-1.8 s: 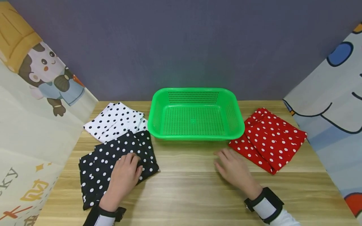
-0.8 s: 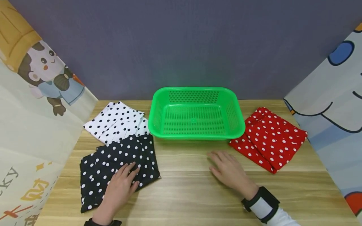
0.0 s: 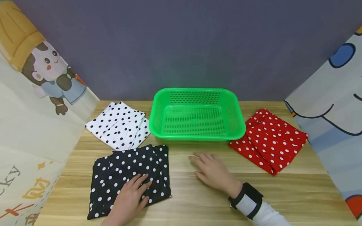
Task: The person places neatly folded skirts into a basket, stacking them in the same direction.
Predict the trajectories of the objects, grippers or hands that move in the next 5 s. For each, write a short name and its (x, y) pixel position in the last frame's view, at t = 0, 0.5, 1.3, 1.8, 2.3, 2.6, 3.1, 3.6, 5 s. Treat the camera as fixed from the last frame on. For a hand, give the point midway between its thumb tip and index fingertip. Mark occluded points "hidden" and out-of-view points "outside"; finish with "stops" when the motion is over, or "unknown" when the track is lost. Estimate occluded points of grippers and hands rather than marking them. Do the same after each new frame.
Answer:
black polka-dot folded skirt: (131, 180) (142, 178) (157, 176) (169, 175) (181, 173) (187, 173) (194, 173) stops
left hand: (150, 192) (163, 194) (170, 186) (149, 175) (157, 178) (164, 178) (171, 178) (171, 172) (168, 166)
right hand: (193, 166) (186, 172) (186, 176) (197, 175) (208, 173) (214, 172) (220, 172) (221, 166) (226, 164)

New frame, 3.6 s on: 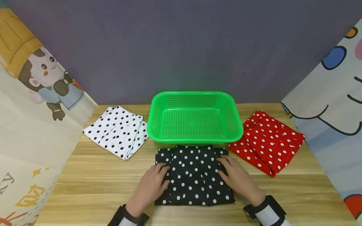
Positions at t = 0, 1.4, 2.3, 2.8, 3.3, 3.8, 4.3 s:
black polka-dot folded skirt: (194, 176) (194, 175) (195, 178) (197, 177) (198, 177) (198, 167) (198, 153)
left hand: (170, 175) (167, 170) (166, 173) (166, 174) (165, 173) (164, 165) (166, 151)
right hand: (220, 168) (225, 166) (227, 167) (231, 169) (232, 168) (232, 158) (232, 144)

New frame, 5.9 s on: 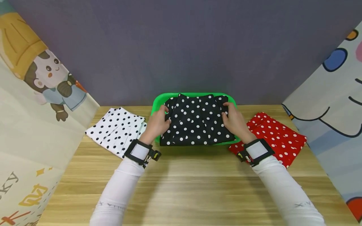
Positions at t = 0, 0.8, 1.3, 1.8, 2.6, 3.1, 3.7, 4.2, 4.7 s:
left hand: (170, 115) (172, 108) (172, 109) (175, 115) (175, 118) (176, 121) (183, 118) (180, 125) (177, 141)
right hand: (226, 108) (224, 103) (223, 109) (222, 115) (218, 116) (218, 116) (221, 120) (222, 129) (227, 145)

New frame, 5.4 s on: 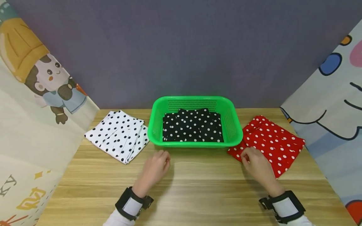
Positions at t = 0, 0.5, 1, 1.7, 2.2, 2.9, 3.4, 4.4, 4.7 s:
red polka-dot folded skirt: (266, 146) (266, 146) (266, 147) (265, 158) (260, 165) (251, 170) (245, 174) (217, 180) (211, 180)
left hand: (169, 162) (171, 166) (176, 169) (179, 174) (185, 177) (208, 181) (216, 187) (190, 183) (185, 182)
right hand: (245, 159) (259, 153) (261, 160) (256, 171) (252, 177) (241, 184) (234, 187) (243, 178) (238, 181)

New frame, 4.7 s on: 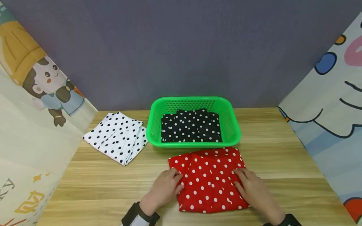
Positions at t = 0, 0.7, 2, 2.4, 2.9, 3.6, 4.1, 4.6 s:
red polka-dot folded skirt: (209, 180) (200, 180) (194, 180) (195, 179) (195, 180) (194, 180) (195, 181) (196, 182)
left hand: (184, 182) (175, 181) (167, 173) (165, 172) (167, 172) (167, 172) (168, 176) (168, 178)
right hand: (237, 181) (226, 182) (222, 171) (224, 166) (226, 170) (224, 170) (224, 170) (226, 173)

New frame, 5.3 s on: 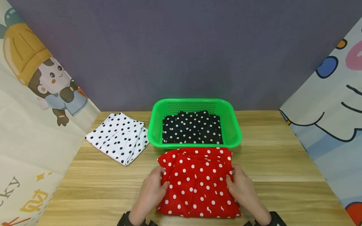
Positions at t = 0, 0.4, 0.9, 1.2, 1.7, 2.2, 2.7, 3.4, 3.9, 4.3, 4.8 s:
red polka-dot folded skirt: (197, 183) (197, 183) (197, 178) (197, 172) (197, 159) (197, 150) (198, 142) (197, 131) (196, 124) (195, 119) (195, 118)
left hand: (169, 180) (168, 181) (167, 177) (167, 170) (169, 157) (170, 147) (170, 138) (170, 126) (170, 119) (170, 113) (171, 115)
right hand: (231, 174) (231, 175) (230, 170) (231, 164) (230, 152) (230, 141) (229, 132) (227, 119) (226, 112) (225, 107) (223, 109)

